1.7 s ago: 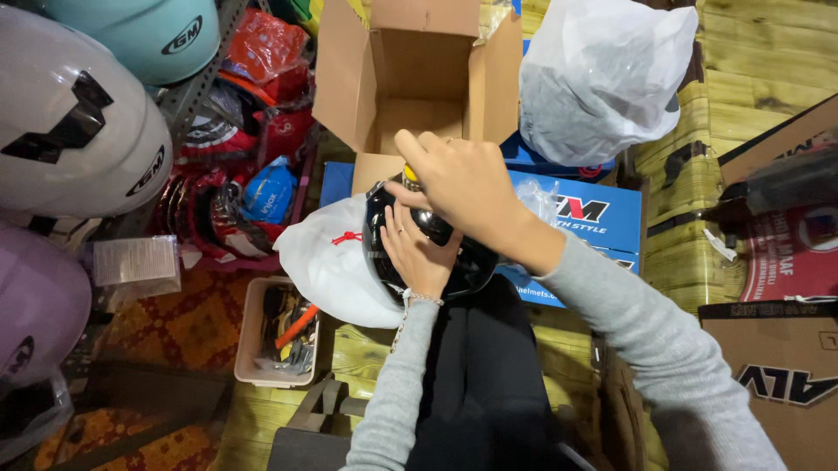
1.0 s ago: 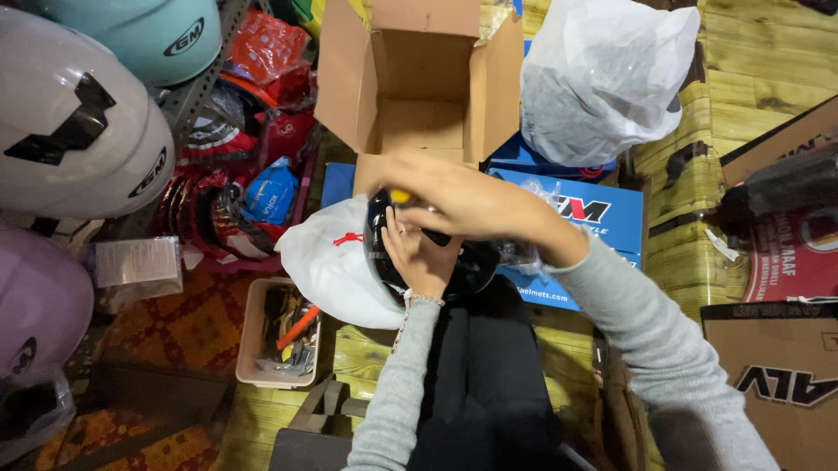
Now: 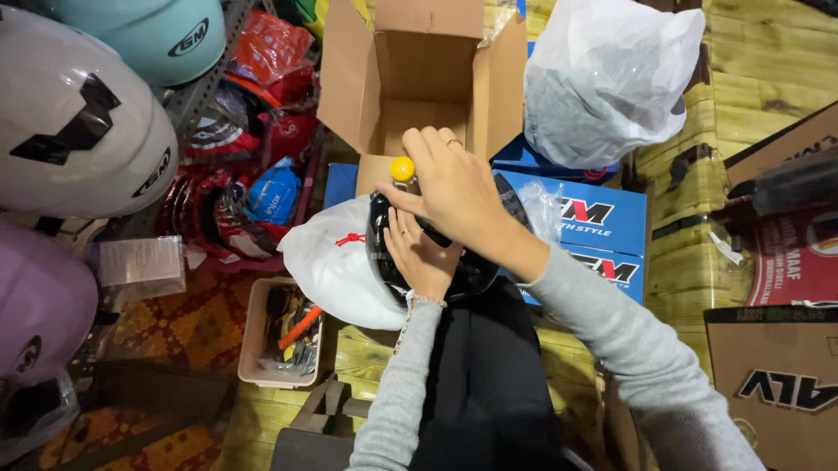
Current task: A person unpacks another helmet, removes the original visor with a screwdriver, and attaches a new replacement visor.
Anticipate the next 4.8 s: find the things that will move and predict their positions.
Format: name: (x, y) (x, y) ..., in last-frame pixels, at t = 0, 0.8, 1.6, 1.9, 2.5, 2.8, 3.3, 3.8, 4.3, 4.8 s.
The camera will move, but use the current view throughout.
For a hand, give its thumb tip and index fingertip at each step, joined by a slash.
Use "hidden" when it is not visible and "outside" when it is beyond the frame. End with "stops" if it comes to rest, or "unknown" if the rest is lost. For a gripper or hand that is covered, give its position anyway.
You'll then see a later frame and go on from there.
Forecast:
glossy black helmet: (432, 243) (435, 243) (433, 241) (433, 239) (428, 233) (423, 231) (422, 223) (437, 221) (426, 223) (416, 226)
yellow-capped screwdriver: (405, 175) (423, 172) (409, 196) (424, 170) (552, 241) (530, 261) (529, 270) (545, 270) (526, 233) (498, 248)
tinted visor with printed film: (508, 203) (508, 203) (508, 203) (508, 203) (506, 214) (484, 217) (477, 206) (459, 212) (452, 210) (433, 209)
left hand: (464, 237)/(406, 211) (465, 238)/(412, 211) (465, 240)/(409, 213) (460, 248)/(410, 211) (445, 235)/(389, 210) (408, 225)/(355, 206) (396, 229)/(350, 209) (363, 221)/(356, 209) (349, 216)/(353, 201) (336, 213)/(347, 205)
right hand: (380, 196)/(413, 168) (395, 200)/(412, 156) (397, 224)/(388, 190) (393, 195)/(407, 166) (517, 195)/(515, 205) (491, 222)/(492, 235) (502, 214)/(487, 231) (519, 240)/(511, 218) (500, 255)/(503, 238) (471, 270)/(484, 234)

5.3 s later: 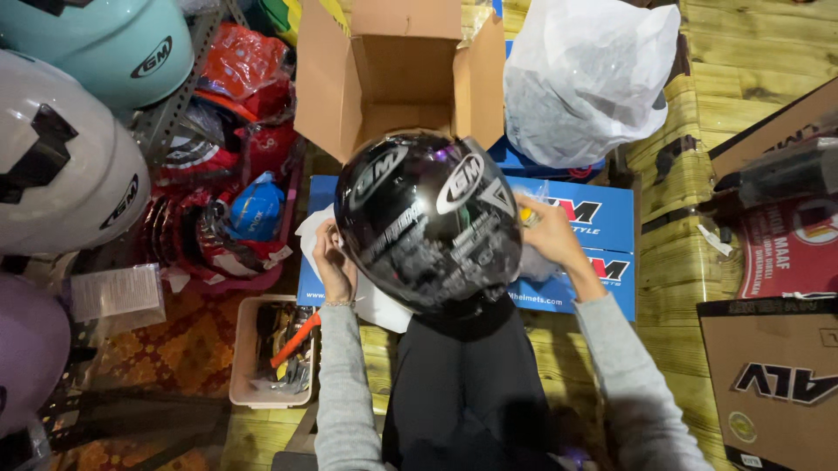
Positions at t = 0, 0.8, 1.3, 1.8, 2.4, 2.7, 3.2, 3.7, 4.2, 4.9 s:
yellow-capped screwdriver: (526, 216) (502, 168) (504, 171) (510, 175) (531, 124) (460, 153) (435, 155) (413, 205) (411, 205) hidden
tinted visor with printed film: (458, 235) (498, 240) (496, 237) (487, 240) (491, 242) (485, 252) (480, 254) (481, 259) (482, 264) (484, 271)
left hand: (311, 231)/(331, 210) (355, 262)/(378, 245) (364, 258)/(346, 235) (448, 235)/(398, 201) (444, 237)/(394, 206) (445, 237)/(394, 206) (444, 239)/(395, 205) (445, 238)/(394, 207) (445, 239)/(399, 205) (420, 205)/(419, 202)
right hand: (497, 240)/(502, 200) (484, 189)/(467, 166) (478, 193)/(464, 166) (496, 196)/(469, 166) (563, 90)/(546, 96) (470, 122)/(467, 136) (418, 145)/(420, 153) (382, 181)/(394, 159) (356, 188)/(397, 144) (386, 176)/(408, 152)

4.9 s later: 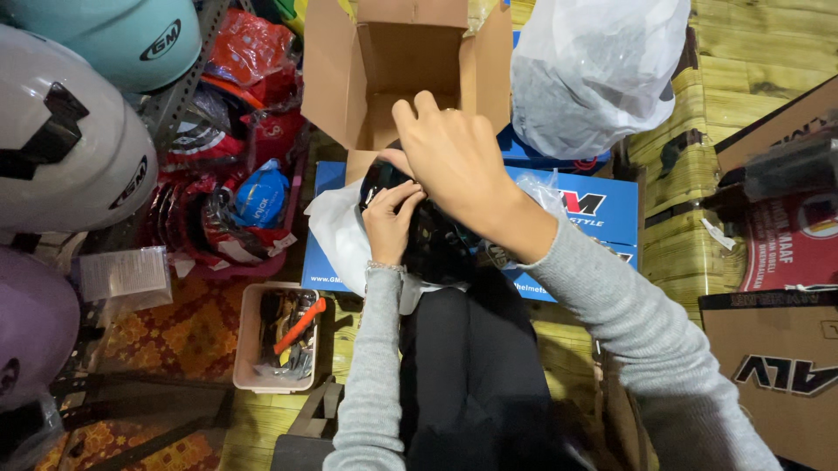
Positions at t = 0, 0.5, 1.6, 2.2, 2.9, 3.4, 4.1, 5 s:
yellow-capped screwdriver: hidden hidden hidden (412, 126) (389, 139) (382, 145) (502, 185) (501, 220)
left hand: (425, 195)/(424, 191) (432, 196)/(425, 189) (425, 200)/(424, 194) (424, 196)/(426, 190) (428, 195)/(416, 191) (424, 198)/(412, 187) (431, 204)/(420, 197) (454, 227)/(394, 189)
right hand: (392, 162)/(414, 138) (400, 169)/(419, 139) (385, 167)/(407, 127) (396, 170)/(384, 130) (388, 170)/(371, 116) (383, 179)/(371, 116) (464, 200)/(461, 177) (484, 236)/(470, 213)

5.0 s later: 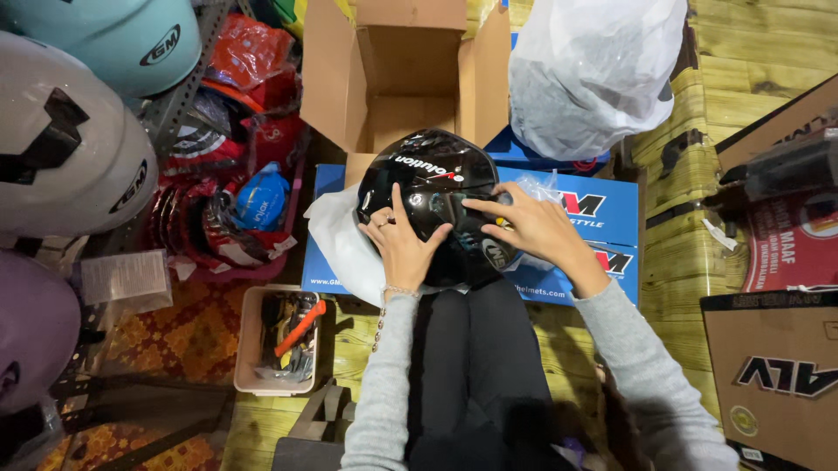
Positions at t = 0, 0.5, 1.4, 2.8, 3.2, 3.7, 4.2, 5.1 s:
yellow-capped screwdriver: (501, 220) (538, 225) (530, 223) (521, 219) (520, 220) (517, 154) (440, 161) (430, 177)
left hand: (454, 227)/(394, 190) (461, 230)/(392, 191) (459, 228)/(393, 200) (457, 228)/(391, 199) (455, 228)/(391, 198) (456, 228)/(390, 199) (456, 233)/(390, 202) (451, 237)/(393, 207)
right hand: (485, 236)/(470, 213) (516, 250)/(508, 204) (507, 251)/(497, 206) (499, 249)/(488, 207) (499, 249)/(488, 207) (527, 127)/(538, 124) (423, 159)/(429, 152) (406, 178)/(413, 180)

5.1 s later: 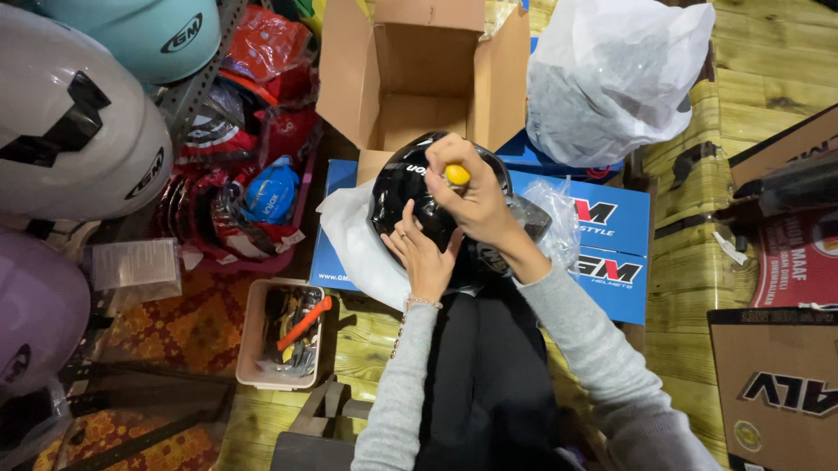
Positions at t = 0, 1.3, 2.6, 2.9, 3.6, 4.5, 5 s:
yellow-capped screwdriver: (456, 179) (475, 188) (452, 205) (504, 242) (443, 207) (446, 189) (442, 186)
tinted visor with printed film: (498, 249) (525, 227) (527, 227) (521, 231) (523, 231) (505, 248) (501, 248)
left hand: (465, 239)/(409, 207) (470, 236)/(408, 208) (467, 243)/(406, 208) (459, 240)/(404, 207) (469, 243)/(408, 208) (469, 237)/(429, 196) (469, 237)/(427, 197)
right hand: (431, 179)/(438, 181) (444, 190)/(456, 187) (443, 217)/(439, 211) (424, 236)/(431, 234) (426, 225)/(431, 219) (433, 212)/(439, 208) (430, 210)/(440, 197)

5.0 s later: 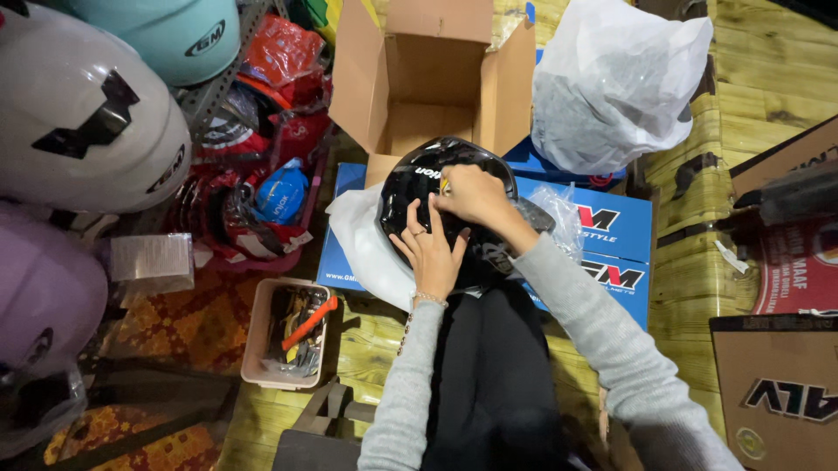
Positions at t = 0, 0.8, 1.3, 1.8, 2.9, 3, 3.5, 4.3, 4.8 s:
yellow-capped screwdriver: (446, 187) (482, 166) (429, 178) (418, 159) (424, 154) (424, 155) (425, 164) (426, 179) (427, 179)
right hand: (435, 210)/(445, 198) (501, 128)/(487, 150) (435, 192)/(402, 151) (430, 204)/(411, 178) (428, 210)/(412, 173) (422, 207)/(421, 192) (424, 214)/(421, 197) (416, 195)/(438, 174) (436, 201)/(441, 186)

